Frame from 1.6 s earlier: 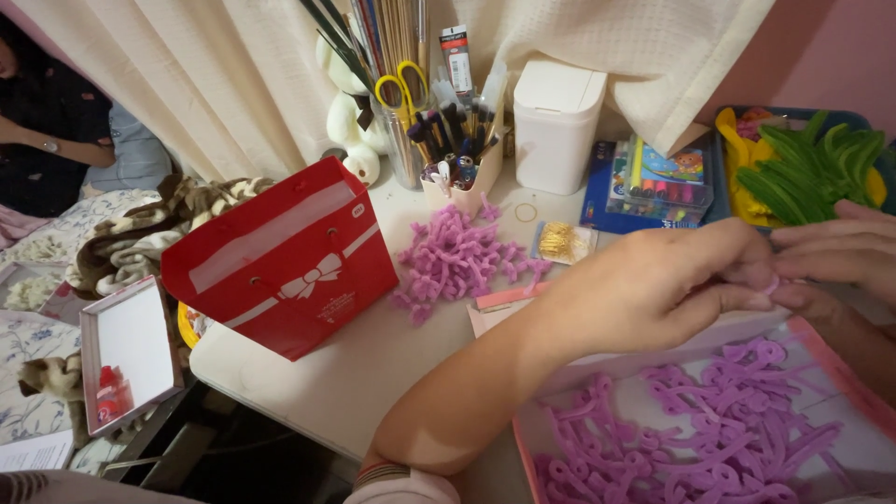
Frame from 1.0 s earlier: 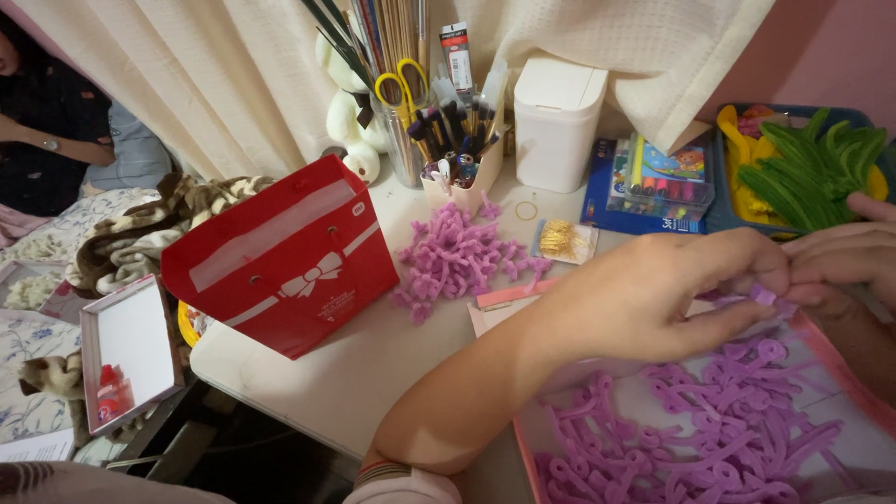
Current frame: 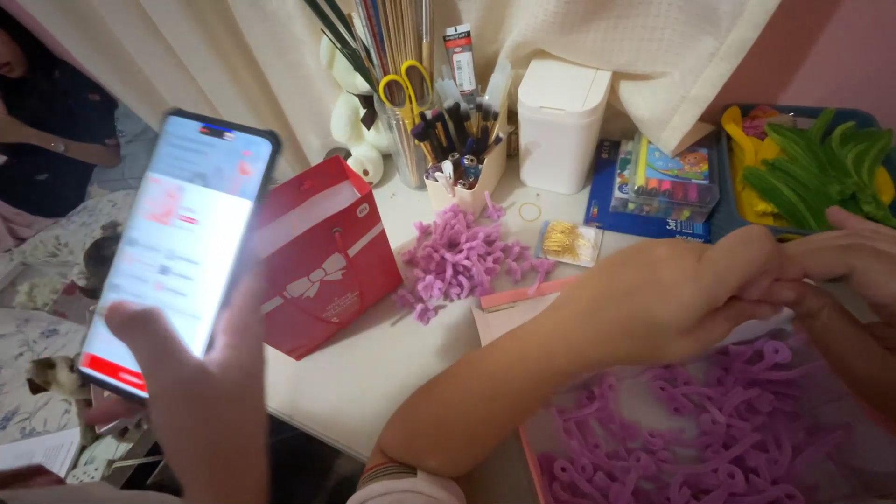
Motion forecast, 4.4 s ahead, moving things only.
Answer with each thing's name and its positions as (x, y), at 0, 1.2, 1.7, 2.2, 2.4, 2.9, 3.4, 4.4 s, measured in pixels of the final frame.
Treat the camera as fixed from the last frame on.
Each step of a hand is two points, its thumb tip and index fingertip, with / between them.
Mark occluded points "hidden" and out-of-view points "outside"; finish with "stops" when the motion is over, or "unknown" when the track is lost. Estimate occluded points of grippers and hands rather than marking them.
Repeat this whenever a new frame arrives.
purple pipe-cleaner flower: hidden (786, 252) (776, 245) (766, 244) (777, 226) (763, 239) stops
left hand: (767, 306)/(741, 273) (754, 266)/(765, 246) (751, 253)/(758, 251) (753, 253)/(760, 265) (755, 244)/(757, 229) (740, 245)/(744, 235) (757, 264)/(756, 253) (742, 263)/(749, 254)
right hand: (776, 286)/(759, 277) (792, 269)/(779, 258) (787, 278)/(800, 239) (783, 266)/(790, 281) (792, 245)/(783, 249) (801, 250)/(796, 232) (801, 251)/(801, 252) (779, 270)/(779, 252)

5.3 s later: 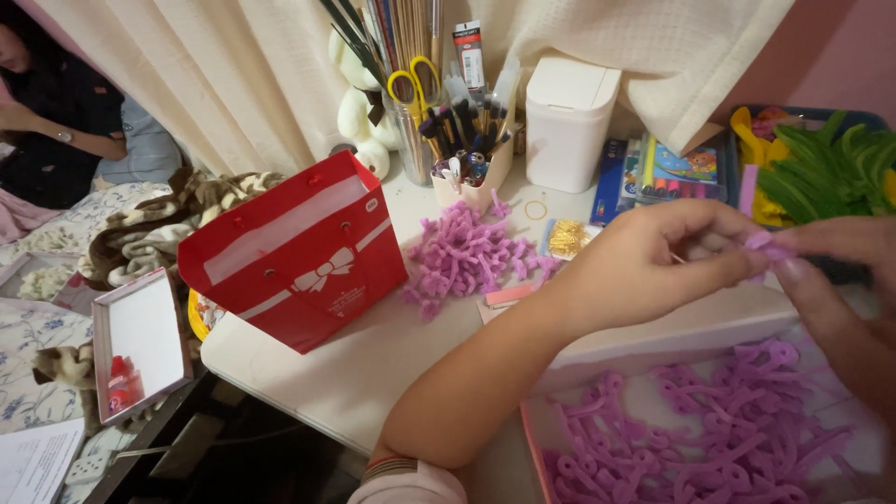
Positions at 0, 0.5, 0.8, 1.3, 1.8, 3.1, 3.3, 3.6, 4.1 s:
purple pipe-cleaner flower: (769, 248) (771, 253) (766, 251) (728, 262) (762, 255) (731, 272) (729, 273) (746, 279) (747, 258)
left hand: (755, 261)/(767, 249) (767, 267)/(777, 255) (743, 246)/(765, 235) (692, 233)/(733, 248) (763, 265)/(757, 249) (725, 275)/(721, 268) (722, 281)/(718, 275) (752, 310)/(760, 284) (759, 271)/(760, 267)
right hand: (789, 263)/(787, 238) (784, 270)/(780, 265) (796, 253)/(784, 271) (769, 258)/(767, 243) (784, 260)/(782, 253) (752, 292)/(756, 282) (745, 294)/(755, 286) (764, 297)/(759, 316) (765, 270)/(764, 266)

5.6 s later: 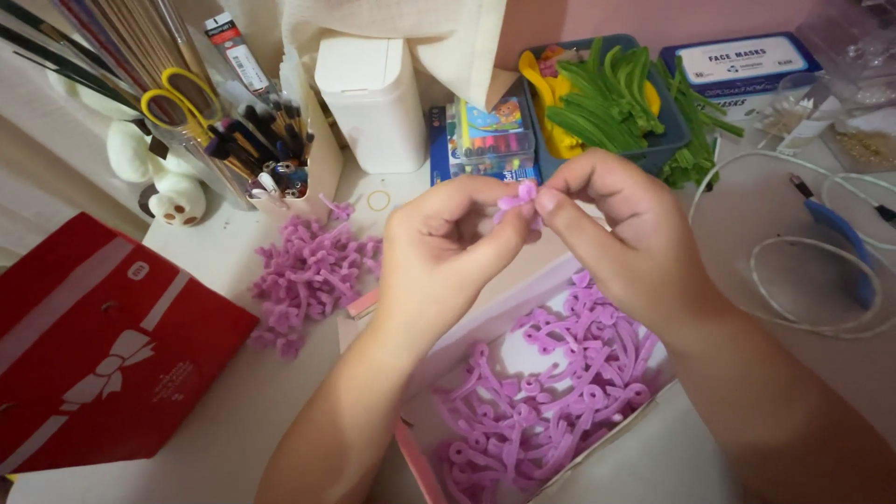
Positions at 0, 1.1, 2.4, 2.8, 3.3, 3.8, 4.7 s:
purple pipe-cleaner flower: (521, 202) (516, 205) (513, 219) (509, 208) (511, 202) (511, 221) (512, 213)
left hand: (527, 213)/(529, 202) (522, 217)/(522, 207) (525, 233)/(531, 218) (513, 217)/(520, 208) (515, 217)/(514, 201) (477, 221)/(511, 225) (513, 226)/(524, 199)
right hand: (545, 195)/(546, 209) (544, 207)/(544, 205) (539, 212)/(543, 213) (536, 206)/(531, 206) (533, 203)/(535, 214) (540, 221)/(531, 198) (532, 219)/(542, 227)

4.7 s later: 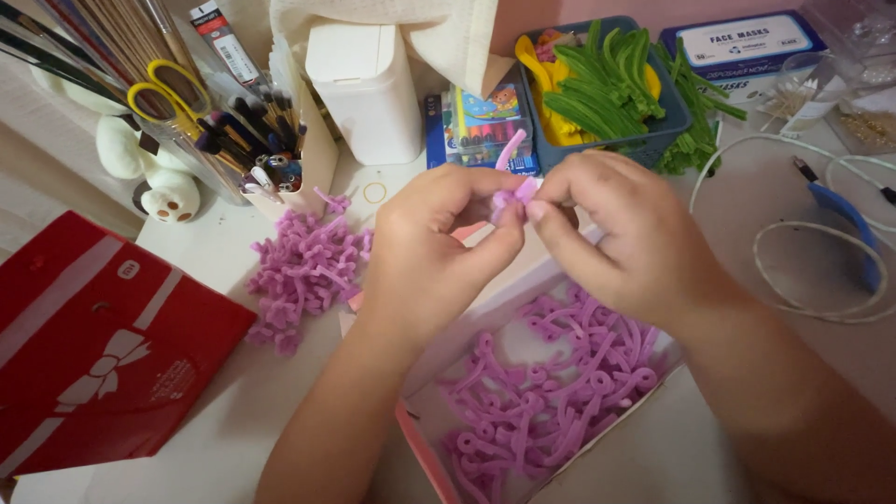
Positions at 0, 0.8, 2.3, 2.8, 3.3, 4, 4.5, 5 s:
purple pipe-cleaner flower: (514, 200) (522, 193) (531, 205) (523, 188) (527, 180) (519, 190) (544, 212) (540, 214)
left hand: (515, 213)/(526, 185) (523, 208)/(526, 194) (520, 214)/(530, 189) (508, 192)/(513, 172) (513, 196)/(520, 177) (518, 201)/(498, 206) (539, 230)/(533, 184) (533, 222)/(525, 217)
right hand: (535, 206)/(545, 214) (542, 190)/(544, 194) (548, 198)/(532, 180) (552, 198)/(561, 196) (543, 210)/(544, 199) (536, 217)/(539, 213) (544, 235)/(512, 199) (573, 231)/(566, 227)

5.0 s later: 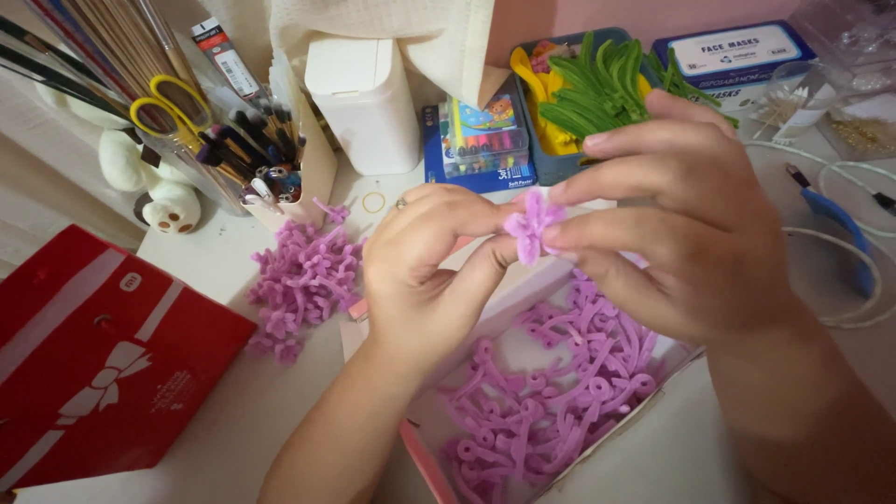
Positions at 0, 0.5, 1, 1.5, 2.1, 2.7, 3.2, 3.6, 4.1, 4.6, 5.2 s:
purple pipe-cleaner flower: (533, 224) (537, 229) (539, 203) (539, 216) (541, 218) (546, 239) (559, 255) (551, 249) (543, 227) (550, 246) (555, 235)
left hand: (526, 232)/(519, 227) (530, 232)/(517, 238) (535, 227)/(512, 180) (529, 233)/(532, 227) (535, 248)/(532, 211) (524, 245)/(524, 242) (542, 266)/(551, 251) (523, 250)/(531, 237) (543, 258)/(550, 229) (543, 262)/(554, 253) (542, 247)/(548, 244)
right hand: (565, 241)/(559, 237) (545, 247)/(551, 241) (555, 228)/(565, 207) (558, 229)/(561, 224) (570, 233)/(576, 225) (571, 261)/(572, 256) (579, 252)/(579, 248) (559, 242)/(570, 246) (580, 244)/(573, 239) (587, 275)/(586, 261) (574, 262)/(584, 249)

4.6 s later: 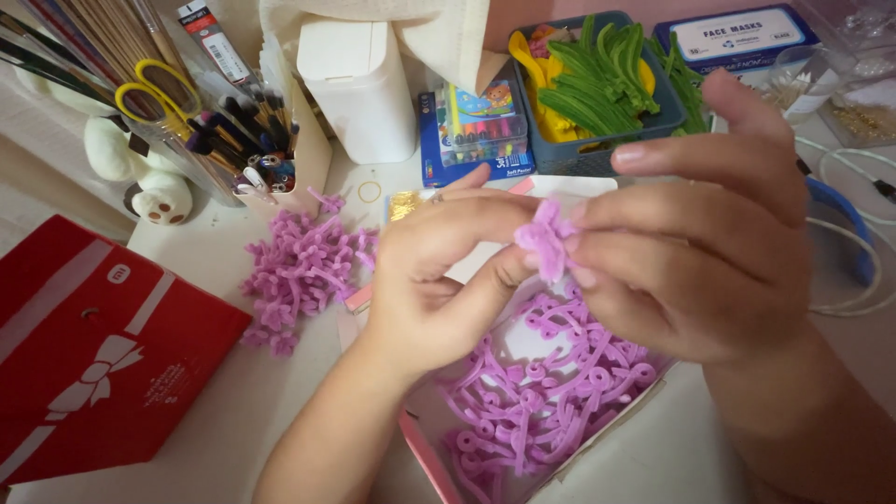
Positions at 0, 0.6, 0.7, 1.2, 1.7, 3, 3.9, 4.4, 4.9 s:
purple pipe-cleaner flower: (547, 237) (553, 225) (556, 221) (552, 231) (569, 232) (550, 240) (556, 304) (557, 273) (553, 217)
left hand: (541, 253)/(552, 244) (540, 237)/(545, 235) (544, 238)/(549, 234) (537, 234)/(536, 236) (523, 237)/(527, 214) (535, 255)/(544, 256) (532, 286)/(543, 297) (537, 257)/(558, 249) (537, 223)/(541, 216)
right hand: (586, 266)/(585, 251) (573, 252)/(583, 240) (578, 246)/(590, 233) (564, 224)/(568, 225) (602, 242)/(607, 232) (574, 261)/(581, 255) (566, 275)/(569, 267) (576, 248)/(574, 236) (562, 207)/(567, 211)

